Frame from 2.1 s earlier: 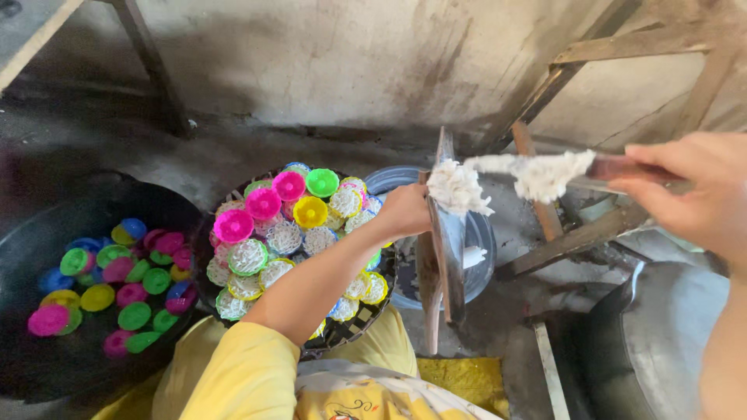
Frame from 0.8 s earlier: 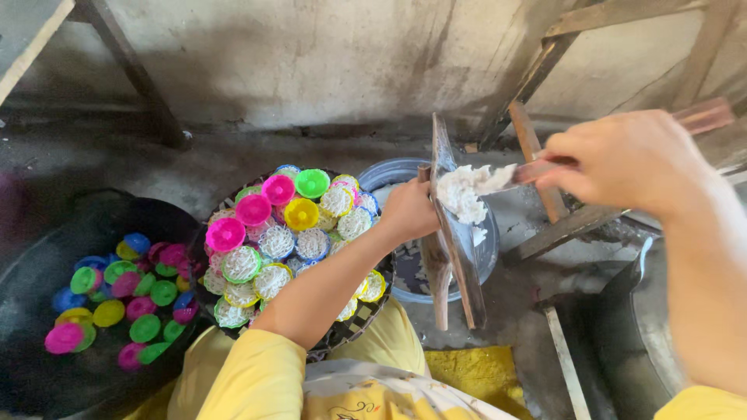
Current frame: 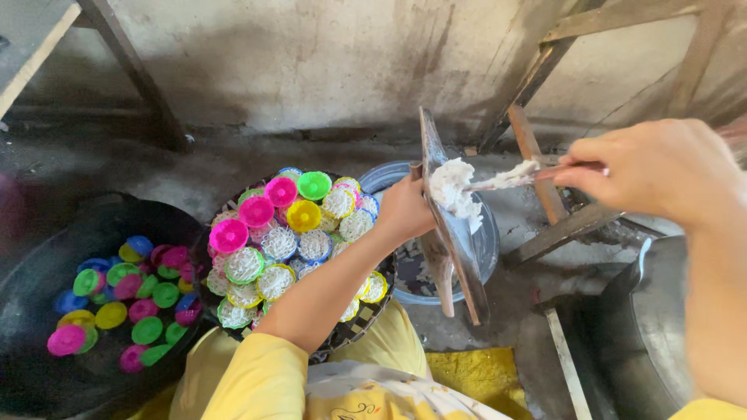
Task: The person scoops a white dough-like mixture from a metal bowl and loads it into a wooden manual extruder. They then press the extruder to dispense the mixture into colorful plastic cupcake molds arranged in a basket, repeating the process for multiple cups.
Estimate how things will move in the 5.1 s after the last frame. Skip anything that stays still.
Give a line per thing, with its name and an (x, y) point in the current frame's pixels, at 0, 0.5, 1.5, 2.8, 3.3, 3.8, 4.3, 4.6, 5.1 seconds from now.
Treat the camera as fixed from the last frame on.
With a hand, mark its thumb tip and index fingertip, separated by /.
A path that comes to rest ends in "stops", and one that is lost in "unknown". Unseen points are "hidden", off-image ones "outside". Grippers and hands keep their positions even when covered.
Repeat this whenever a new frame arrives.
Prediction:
wooden-handled dough spatula: (572, 168) (555, 172) (515, 223) (507, 229) (429, 257) (212, 335) (212, 335) hidden hidden
extruder barrel with dark wooden handles: (449, 208) (421, 194) (434, 189) (339, 173) (159, 198) (208, 229) (246, 220) (256, 188) (291, 179)
wooden extruder plunger with white rod: (435, 247) (429, 241) (432, 245) (392, 247) (340, 256) (269, 214) (247, 212) (302, 168) (328, 136)
left hand: (450, 207)/(437, 190) (421, 192)/(414, 184) (431, 186)/(424, 178) (373, 196)/(370, 173) (191, 208)/(185, 152) (219, 247)/(210, 214) (256, 247)/(247, 222) (268, 211)/(266, 158) (212, 72)/(242, 42)
right hand: (556, 182)/(568, 167) (561, 185)/(566, 164) (499, 218)/(512, 210) (499, 231)/(511, 222) (411, 230)/(310, 229) (260, 292)/(273, 165) (257, 286)/(232, 200) (319, 220)/(318, 208) (375, 166)/(355, 214)

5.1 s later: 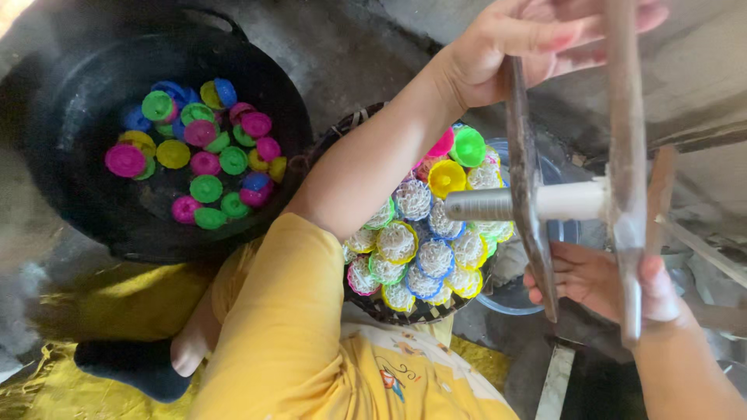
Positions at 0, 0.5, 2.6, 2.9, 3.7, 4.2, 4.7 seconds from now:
extruder barrel with dark wooden handles: (522, 203) (491, 181) (539, 140) (521, 142) (498, 149) (502, 155) (518, 133)
wooden extruder plunger with white rod: (624, 198) (536, 173) (585, 130) (553, 128) (524, 134) (530, 140) (548, 139)
left hand: (551, 32)/(610, 4) (453, 1)/(487, 23) outside outside outside/(497, 11) outside/(508, 19) (512, 94)/(485, 121)
right hand: (655, 267)/(532, 251) (574, 233)/(526, 229) (619, 181)/(552, 191) (586, 168)/(547, 192) (556, 180)/(539, 205) (559, 189)/(543, 211) (575, 192)/(546, 214)

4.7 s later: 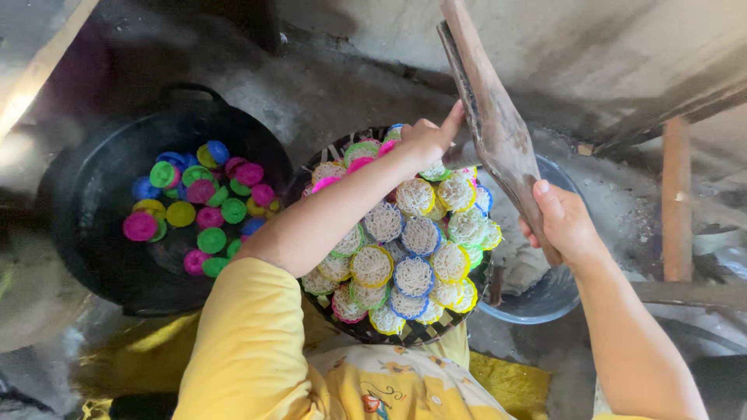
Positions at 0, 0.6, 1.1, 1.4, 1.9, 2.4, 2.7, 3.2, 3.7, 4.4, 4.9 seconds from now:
wooden-handled dough spatula: (496, 283) (496, 283) (496, 283) (496, 283) (496, 283) (496, 283) (496, 283) (543, 290) (592, 297) (616, 307) outside
extruder barrel with dark wooden handles: (472, 134) (475, 137) (507, 147) (535, 171) (546, 394) (425, 296) (344, 302) (281, 305) (309, 292) (403, 266) (578, 314)
wooden extruder plunger with white rod: (502, 134) (504, 135) (545, 143) (567, 164) outside outside (533, 252) (436, 263) (445, 281) (526, 319) (595, 359)
left hand: (458, 99)/(448, 128) (441, 130)/(427, 155) (449, 156)/(446, 103) (536, 163)/(539, 134) (505, 380)/(517, 362) (458, 331)/(481, 260) (414, 310)/(411, 265) (313, 300)/(326, 258) (336, 301)/(341, 257) (455, 252)/(457, 238) (580, 319)/(577, 289)
right hand: (540, 182)/(520, 209) (532, 180)/(511, 205) (568, 194)/(535, 215) (593, 205)/(572, 192) outside outside (611, 294)/(628, 261) (553, 310)/(551, 307) (554, 294)/(557, 294) (651, 330)/(648, 316) outside

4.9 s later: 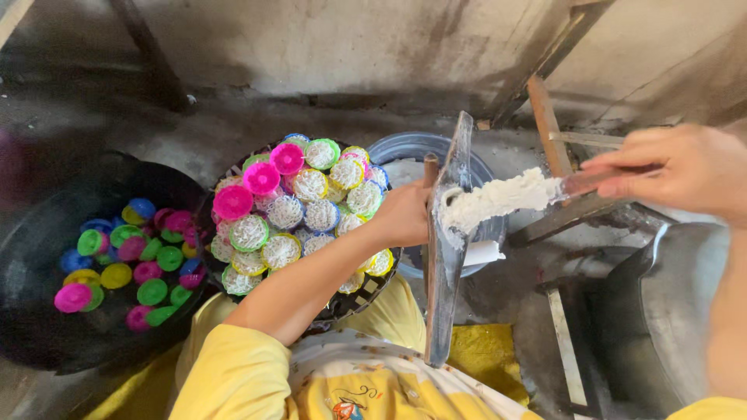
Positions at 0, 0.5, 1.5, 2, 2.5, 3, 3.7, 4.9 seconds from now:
wooden-handled dough spatula: (578, 183) (551, 192) (626, 171) (561, 185) (566, 183) (509, 201) (520, 192) (498, 207)
extruder barrel with dark wooden handles: (449, 222) (443, 205) (436, 183) (459, 200) (457, 202) (452, 170) (438, 176) (420, 176)
wooden extruder plunger with white rod: (473, 253) (425, 240) (433, 228) (445, 236) (434, 237) (437, 202) (435, 222) (436, 222)
left hand: (449, 224)/(444, 204) (438, 201)/(431, 187) (441, 187)/(430, 172) (460, 200)/(449, 183) (451, 198)/(445, 181) (453, 167)/(445, 148) (442, 175)/(436, 164) (420, 182)/(415, 168)
right hand: (599, 196)/(587, 166) (547, 200)/(537, 186) (636, 189)/(642, 158) (558, 193)/(590, 190) (526, 201)/(521, 188) (509, 211)/(512, 201) (509, 201)/(521, 191) (481, 206)/(491, 191)

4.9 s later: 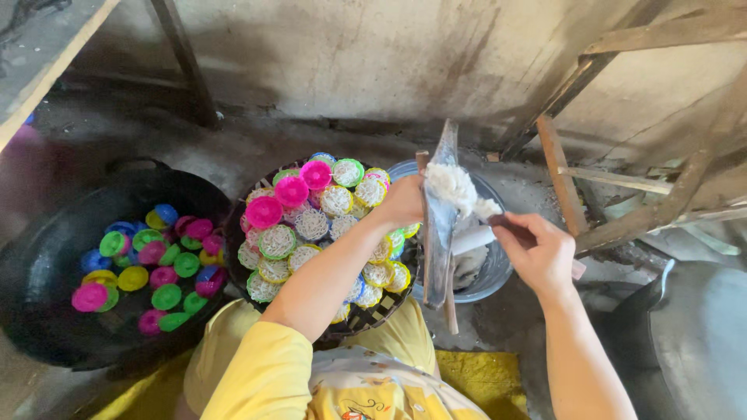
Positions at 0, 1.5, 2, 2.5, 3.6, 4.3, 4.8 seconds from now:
wooden-handled dough spatula: (517, 233) (376, 291) hidden hidden hidden hidden hidden
extruder barrel with dark wooden handles: (441, 201) (281, 206) (299, 206) (298, 150) (332, 131) (333, 142) (314, 136)
wooden extruder plunger with white rod: (455, 245) (382, 177) (330, 188) (360, 128) (364, 103) (352, 120) (334, 118)
left hand: (442, 206)/(436, 193) (289, 224)/(290, 198) (308, 230)/(303, 207) (265, 135)/(288, 69) unknown
right hand: (502, 231)/(511, 218) (358, 237)/(409, 138) (334, 262)/(327, 197) (381, 178)/(349, 186) (386, 126)/(386, 156) (403, 149)/(402, 176) (374, 148)/(377, 160)

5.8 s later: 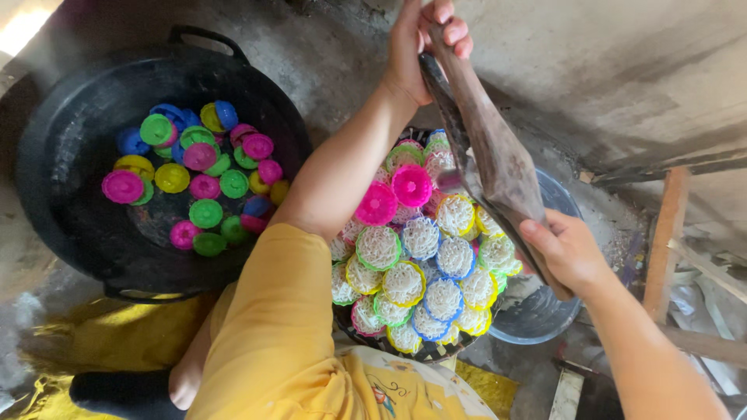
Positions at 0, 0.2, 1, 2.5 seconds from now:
extruder barrel with dark wooden handles: (465, 169) (483, 152) (443, 187) (496, 171)
wooden extruder plunger with white rod: (504, 163) (527, 142) (473, 173) (530, 179)
left hand: outside/(439, 17) outside/(443, 3) outside (436, 162)/(422, 162)
right hand: (526, 220)/(517, 230) (555, 215)/(523, 215) (516, 221)/(496, 249) (534, 240)/(501, 245)

